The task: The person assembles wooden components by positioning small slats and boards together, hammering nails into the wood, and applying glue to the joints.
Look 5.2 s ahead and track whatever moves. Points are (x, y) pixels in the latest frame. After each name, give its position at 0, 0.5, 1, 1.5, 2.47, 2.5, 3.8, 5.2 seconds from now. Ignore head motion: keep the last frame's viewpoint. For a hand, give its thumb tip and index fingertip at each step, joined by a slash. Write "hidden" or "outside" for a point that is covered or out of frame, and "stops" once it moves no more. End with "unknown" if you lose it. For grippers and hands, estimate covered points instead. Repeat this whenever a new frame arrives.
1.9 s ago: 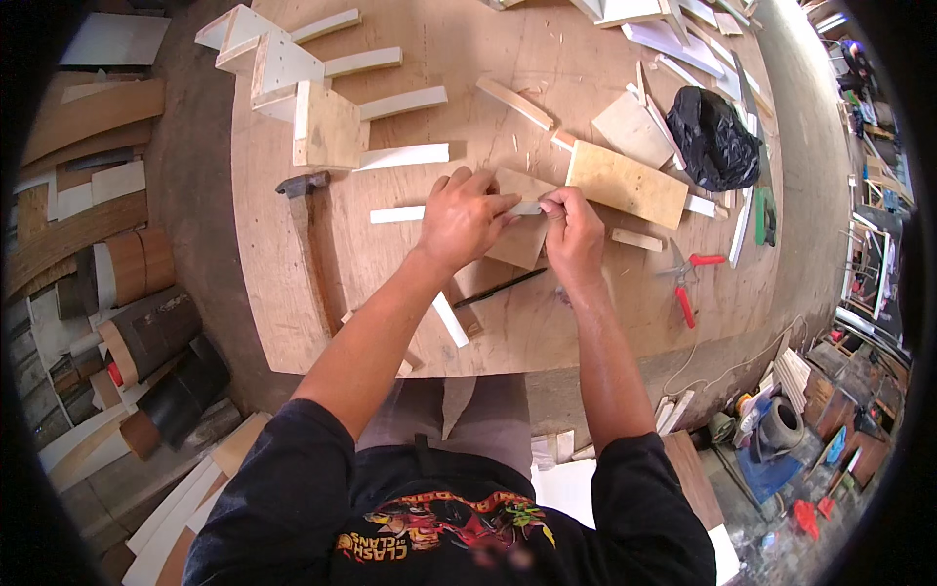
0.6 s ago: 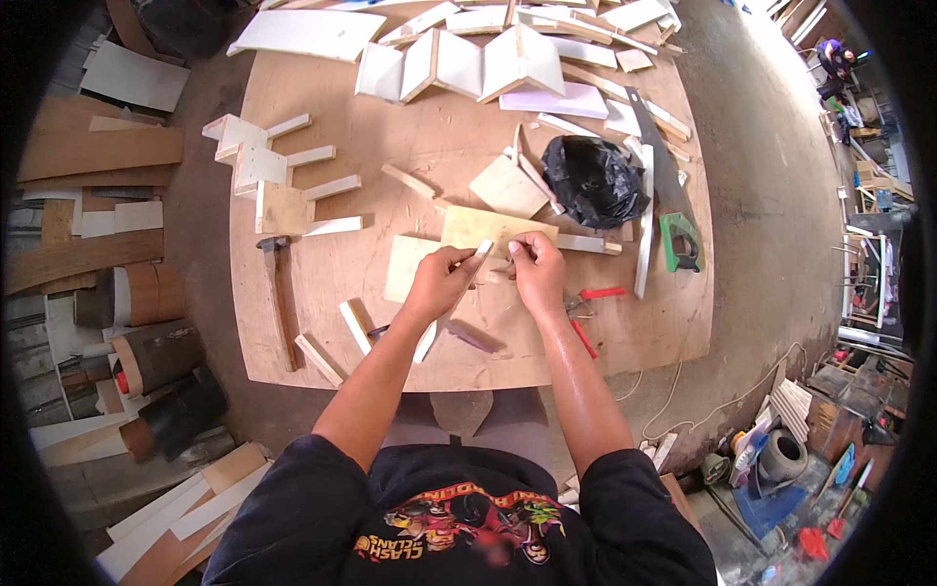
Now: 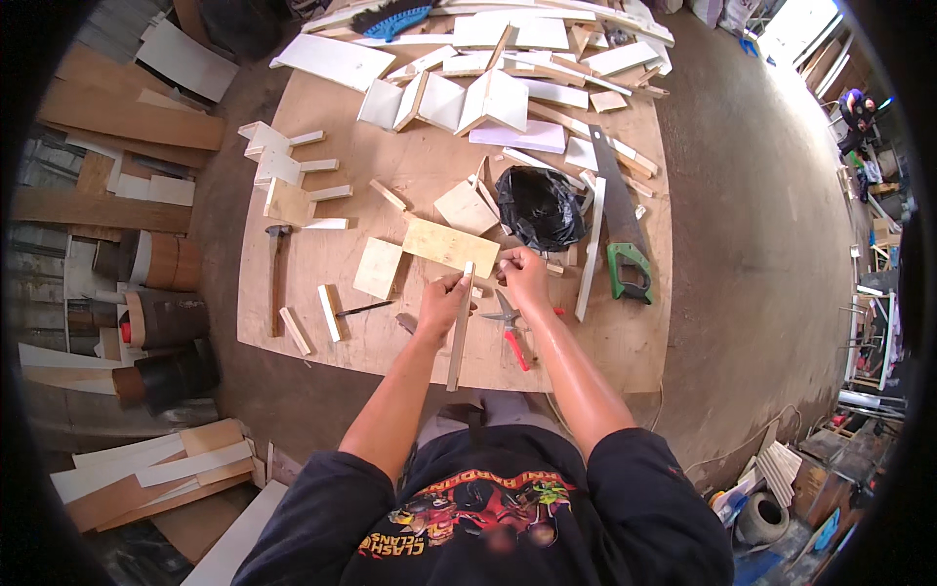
long white wooden slat: (460, 325) (526, 338) (610, 316) (696, 255) (646, 97) (642, 92) (624, 81) (647, 14)
left hand: (470, 278)/(474, 281) (525, 292)/(525, 290) (618, 277)/(610, 278) (698, 214)/(691, 223) (638, 69)/(634, 79) (634, 65)/(630, 75) (612, 60)/(611, 70) (652, 19)/(639, 12)
right hand: (499, 261)/(499, 256) (527, 265)/(521, 264) (611, 248)/(604, 258) (692, 190)/(685, 200) (627, 53)/(626, 59) (623, 51)/(623, 56) (604, 52)/(604, 55) outside

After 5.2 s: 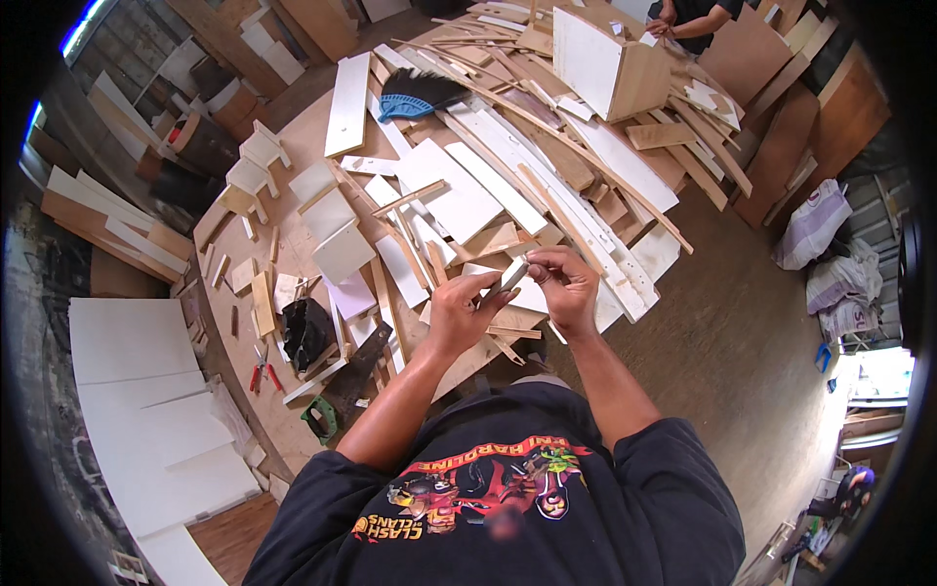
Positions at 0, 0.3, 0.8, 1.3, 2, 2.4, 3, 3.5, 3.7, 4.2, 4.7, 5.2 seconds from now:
long white wooden slat: (498, 287) (501, 288) (483, 297) (390, 365) (348, 462) (301, 477) (220, 459) (197, 430) (186, 413) (183, 353) (219, 277) (254, 257)
small metal nail: (529, 265) (532, 266) (508, 276) (408, 351) (357, 444) (306, 462) (224, 447) (200, 400) (188, 383) (194, 337) (237, 336) (275, 295)
left hand: (510, 295)/(501, 276) (510, 297)/(502, 278) (488, 307)/(479, 285) (398, 371)/(384, 356) (357, 470)/(345, 460) (311, 485)/(301, 472) (223, 467)/(216, 457) (195, 419)/(198, 408) (185, 403)/(191, 394) (185, 341)/(193, 337) (228, 289)/(234, 282) (259, 275)/(264, 270)
right hand: (529, 267)/(530, 259) (538, 266)/(531, 261) (511, 287)/(509, 275) (408, 356)/(408, 349) (361, 450)/(356, 445) (309, 467)/(306, 462) (225, 447)/(223, 445) (200, 399)/(199, 396) (188, 383)/(189, 383) (194, 333)/(195, 334) (239, 331)/(240, 332) (275, 293)/(278, 295)

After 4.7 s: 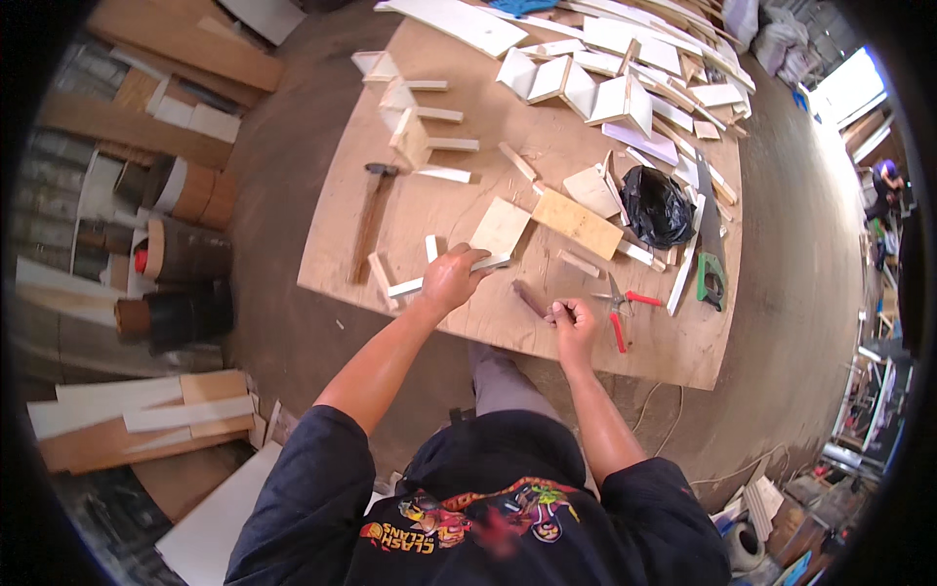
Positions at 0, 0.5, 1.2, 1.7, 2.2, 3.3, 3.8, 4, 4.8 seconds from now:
long white wooden slat: (448, 274) (467, 219) (472, 213) (472, 213) (473, 214) (490, 222) (497, 224) (490, 224) (476, 214)
hammer with wooden handle: (369, 218) (369, 218) (369, 218) (369, 218) (369, 218) (369, 218) (371, 220) (362, 216) (345, 206)
small metal nail: (553, 314) (550, 229) (529, 224) (529, 222) (529, 224) hidden hidden hidden hidden
left hand: (488, 270)/(486, 255) (496, 232)/(503, 219) (514, 231)/(520, 222) (517, 229)/(521, 222) (519, 228)/(523, 219) (537, 234)/(537, 233) (537, 237)/(540, 234) (528, 242)/(530, 239) (522, 234)/(520, 230)
right hand: (555, 303)/(553, 306) (548, 227)/(552, 227) (533, 226)/(535, 224) (536, 228)/(536, 223) (537, 231)/(536, 224) (386, 231)/(372, 219) (366, 233)/(370, 225) (364, 226)/(364, 207) (338, 211)/(346, 206)

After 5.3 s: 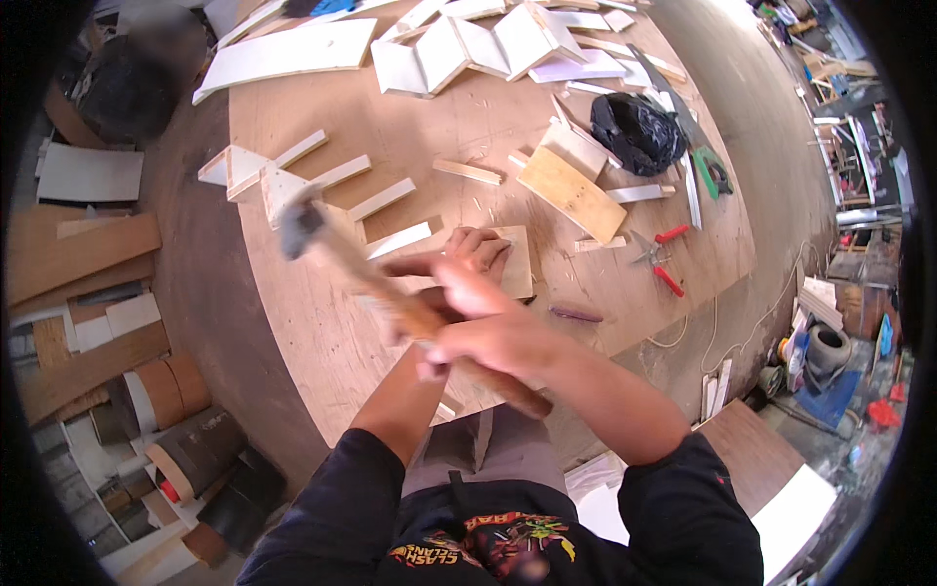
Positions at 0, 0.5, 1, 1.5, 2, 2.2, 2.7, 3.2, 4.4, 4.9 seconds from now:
long white wooden slat: (436, 268) (458, 256) (473, 265) (468, 284) (480, 291) (475, 285) (470, 284) (470, 283) (460, 284) (459, 285)
hammer with wooden handle: (410, 311) (601, 298) (611, 291) stops
small square wooden board: (504, 264) (504, 264) (504, 264) (494, 276) (491, 276) (493, 274) (490, 279) (490, 282) (492, 280) (499, 275)
short white wooden slat: (478, 355) (478, 355) (478, 355) (478, 355) (478, 355) (478, 355) (478, 355) (444, 320) (433, 304) (433, 304)
left hand: (507, 252)/(506, 244) (476, 269)/(474, 262) (490, 272)/(491, 264) (486, 284)/(485, 275) (499, 294)/(498, 286) (491, 294)/(490, 285) (478, 309)/(481, 299) (454, 359)/(453, 355) (472, 294)/(470, 287) (513, 289)/(513, 280)
right hand: (433, 355)/(387, 270) (587, 314)/(601, 284) (529, 299)/(551, 264) (489, 322)/(523, 278) (502, 317)/(533, 275) (507, 316)/(535, 277) (512, 294)/(493, 242) (518, 302)/(504, 249) (524, 279)/(526, 263) (525, 282)/(527, 278)

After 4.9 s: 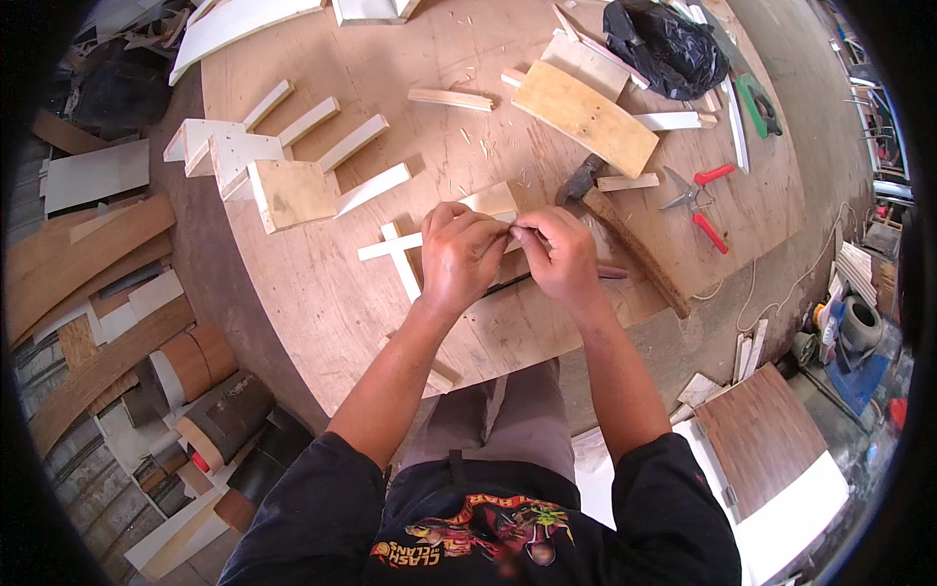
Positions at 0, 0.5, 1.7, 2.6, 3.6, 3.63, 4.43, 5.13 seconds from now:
hammer with wooden handle: (630, 239) (630, 239) (630, 239) (626, 240) (628, 238) (628, 238) (627, 238) (588, 274)
right hand: (518, 228)/(520, 224) (528, 217)/(528, 212) (530, 221)/(526, 215) (592, 225)/(601, 217) (608, 235)/(617, 227) (608, 235)/(617, 227) (606, 237)/(621, 218) (578, 285)/(585, 244)

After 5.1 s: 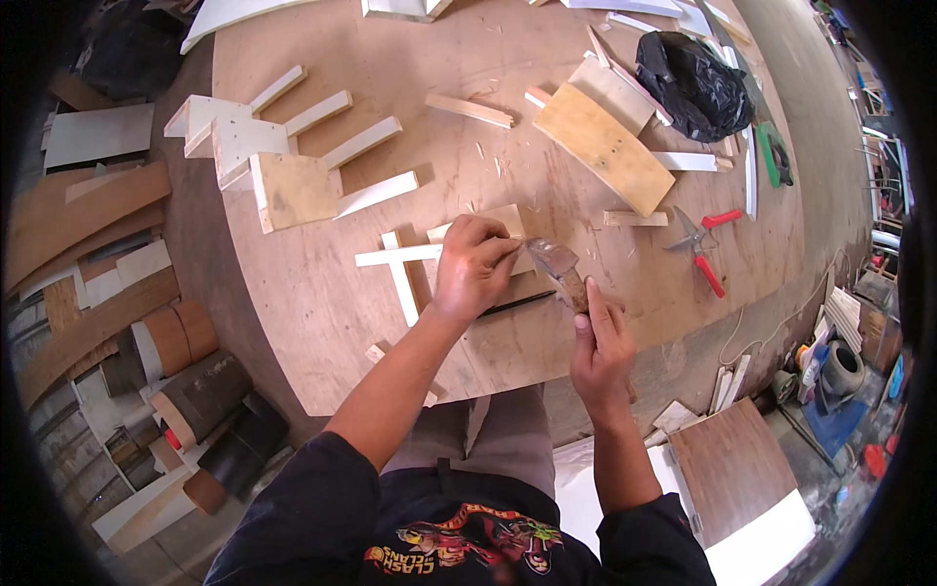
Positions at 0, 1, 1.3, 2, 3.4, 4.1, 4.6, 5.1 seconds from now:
hammer with wooden handle: (589, 311) (582, 313) (600, 320) (572, 316) (572, 310) (621, 275) (628, 257) (641, 255)
left hand: (511, 254)/(516, 243) (513, 251)/(514, 244) (513, 256)/(510, 234) (495, 255)/(500, 238) (500, 250)/(504, 234) (500, 248)/(492, 222) (453, 274)/(440, 249) (558, 195)/(535, 165)
right hand: (576, 317)/(588, 277) (570, 314)/(579, 275) (590, 316)/(603, 279) (568, 317)/(578, 278) (566, 308)/(580, 272) (602, 271)/(609, 240) (597, 261)/(611, 230) (591, 197)/(602, 161)

